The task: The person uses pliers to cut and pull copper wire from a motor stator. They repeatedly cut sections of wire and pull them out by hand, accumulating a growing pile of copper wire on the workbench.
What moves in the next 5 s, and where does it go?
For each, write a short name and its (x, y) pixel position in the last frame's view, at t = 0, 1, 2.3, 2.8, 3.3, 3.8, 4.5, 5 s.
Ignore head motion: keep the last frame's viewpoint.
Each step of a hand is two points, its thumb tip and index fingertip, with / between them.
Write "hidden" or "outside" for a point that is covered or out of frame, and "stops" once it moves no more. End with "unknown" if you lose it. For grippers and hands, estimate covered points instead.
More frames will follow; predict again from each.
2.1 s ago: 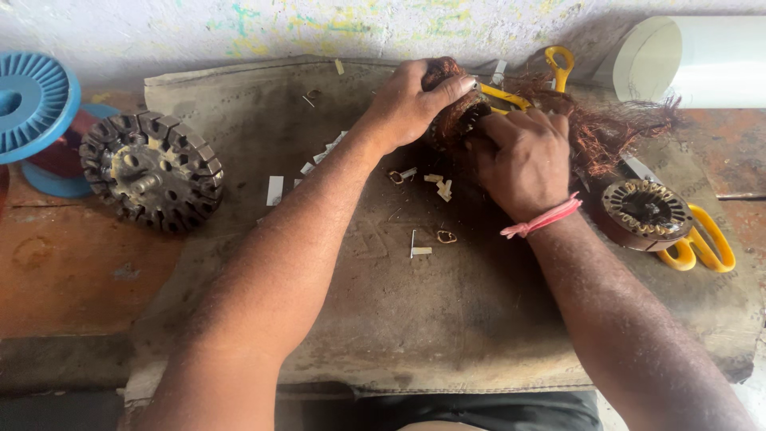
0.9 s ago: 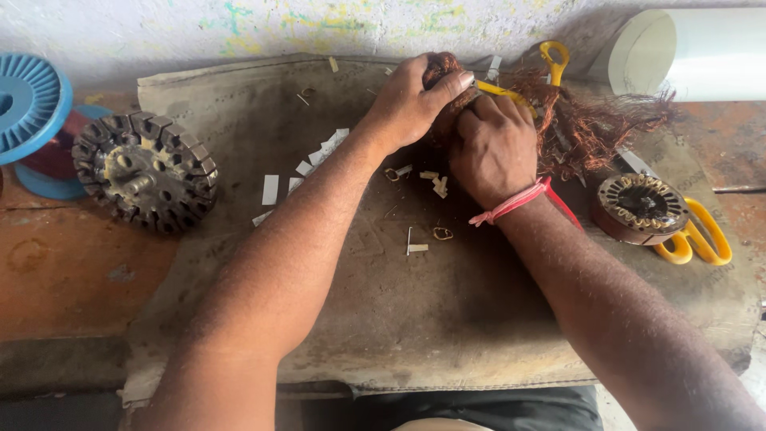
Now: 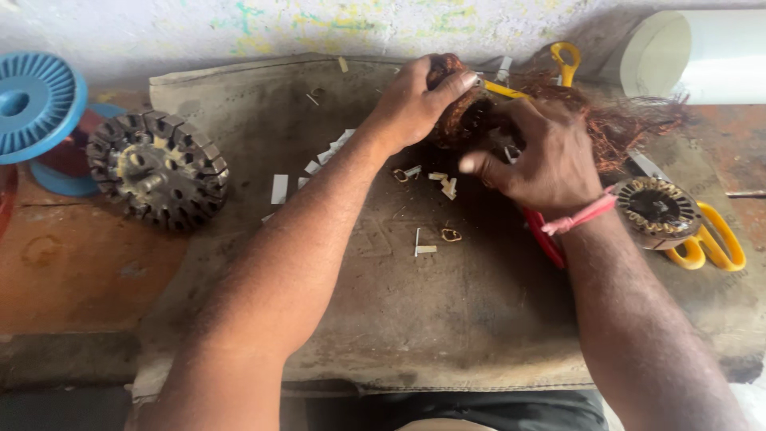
motor stator with copper windings: (458, 108) (453, 113) (456, 87) (452, 82) (453, 95) (466, 82) (478, 114) (527, 104)
left hand: (467, 77)/(457, 83) (469, 89)/(460, 83) (430, 67)/(431, 45) (438, 75)/(439, 41) (434, 75)/(436, 51) (444, 82)/(448, 47) (477, 111)/(481, 68) (459, 59)/(458, 40)
right hand: (463, 162)/(496, 113) (561, 120)/(579, 95) (452, 142)/(465, 147) (465, 128)/(518, 86) (494, 113)/(506, 136) (485, 122)/(503, 84) (495, 129)/(511, 78) (608, 90)/(568, 45)

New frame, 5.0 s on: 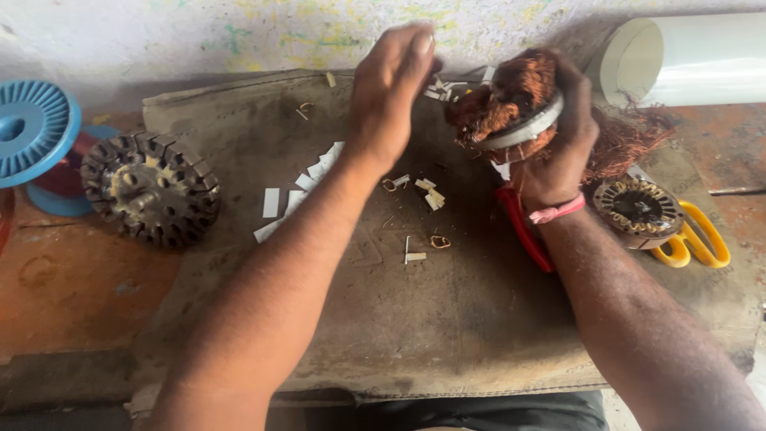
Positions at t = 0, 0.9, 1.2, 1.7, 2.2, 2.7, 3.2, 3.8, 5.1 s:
motor stator with copper windings: (511, 110) (473, 143) (480, 133) (480, 133) (484, 127) (471, 140) (461, 135) (456, 135) (444, 136)
left hand: (440, 69)/(441, 49) (453, 140)/(441, 127) (458, 122)/(437, 95) (465, 119)/(446, 106) (475, 107)/(448, 114) (450, 93)/(443, 110) (437, 91)/(424, 101) (472, 105)/(459, 106) (467, 90)/(437, 97)
right hand: (588, 94)/(548, 51) (457, 146)/(490, 88) (463, 133)/(494, 97) (467, 143)/(491, 97) (481, 122)/(491, 97) (470, 137)/(503, 83) (479, 136)/(496, 98) (476, 144)/(475, 133) (488, 123)/(497, 101)

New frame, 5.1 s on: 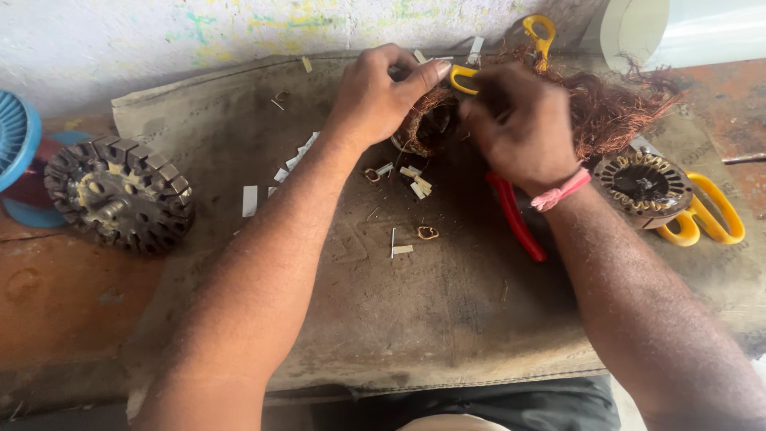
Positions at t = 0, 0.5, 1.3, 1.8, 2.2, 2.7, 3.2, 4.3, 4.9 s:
left hand: (446, 69)/(418, 79) (446, 70)/(411, 61) (440, 64)/(424, 87) (436, 59)/(419, 66) (427, 56)/(412, 86) (426, 59)/(411, 87) (419, 74)/(416, 85) (430, 108)/(418, 69) (433, 110)/(404, 84)
right hand: (470, 103)/(478, 78) (446, 153)/(450, 124) (437, 169)/(434, 134) (470, 131)/(455, 123) (455, 123)/(459, 114) (456, 121)/(451, 115) (465, 132)/(448, 125) (497, 173)/(511, 154) (504, 219)/(531, 210)

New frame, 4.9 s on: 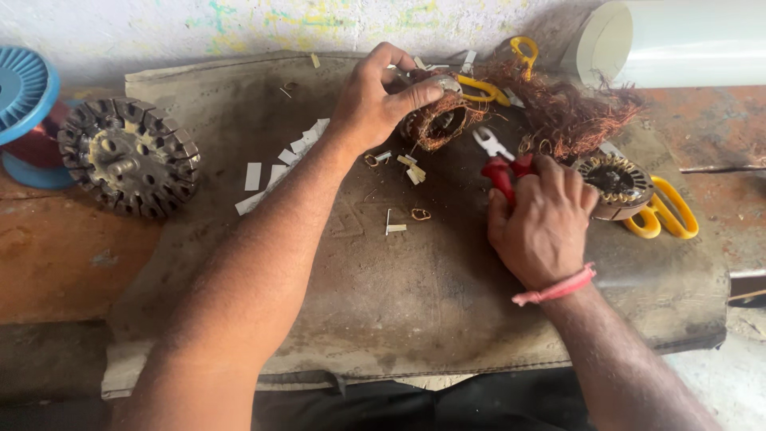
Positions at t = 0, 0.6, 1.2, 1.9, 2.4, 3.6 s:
red-handled pliers: (515, 180) (520, 146) (506, 120) (524, 107) (524, 105) (526, 123)
right hand: (497, 194)/(521, 186) (549, 191)/(520, 151) (528, 154)/(497, 136) (531, 111)/(538, 103) (518, 135)/(512, 128) (540, 171)/(511, 110)

